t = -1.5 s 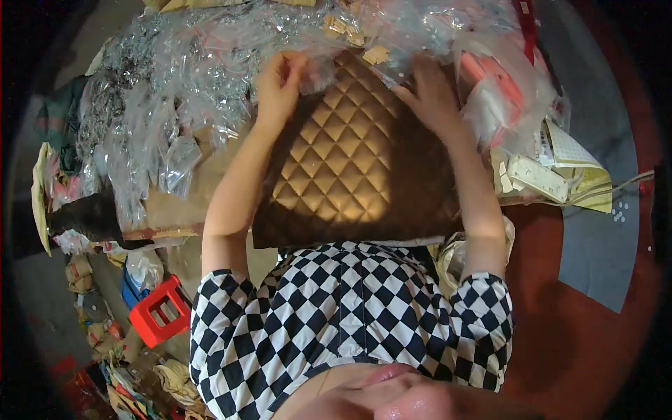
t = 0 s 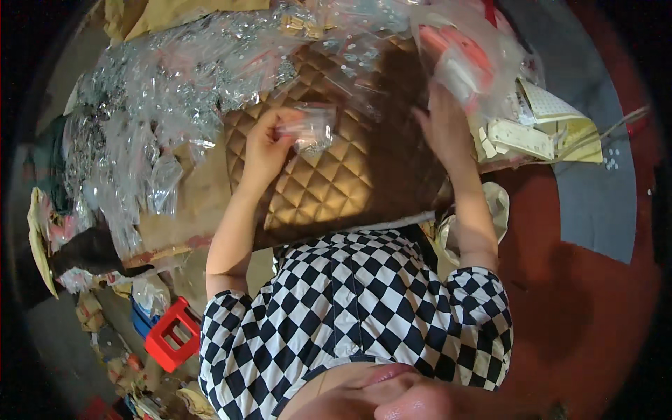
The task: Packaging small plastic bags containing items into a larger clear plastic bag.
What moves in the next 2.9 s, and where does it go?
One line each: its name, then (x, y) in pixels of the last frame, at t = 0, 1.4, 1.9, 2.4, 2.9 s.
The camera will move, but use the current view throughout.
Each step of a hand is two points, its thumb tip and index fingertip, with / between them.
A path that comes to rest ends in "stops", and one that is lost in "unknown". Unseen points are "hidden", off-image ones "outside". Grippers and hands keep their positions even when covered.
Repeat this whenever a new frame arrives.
small clear zip bag: (312, 126) (375, 122) (413, 111) (295, 140) hidden
clear bag of shiny metal pieces: hidden (158, 172) (267, 140) hidden hidden
left hand: (298, 133)/(302, 110) (190, 183)/(184, 163) (210, 132)/(208, 121) (290, 161)/(298, 155) (316, 180)/(333, 173)
right hand: (418, 113)/(423, 95) (384, 143)/(380, 126) (422, 128)/(423, 110) (329, 141)/(328, 124) (332, 174)/(339, 168)

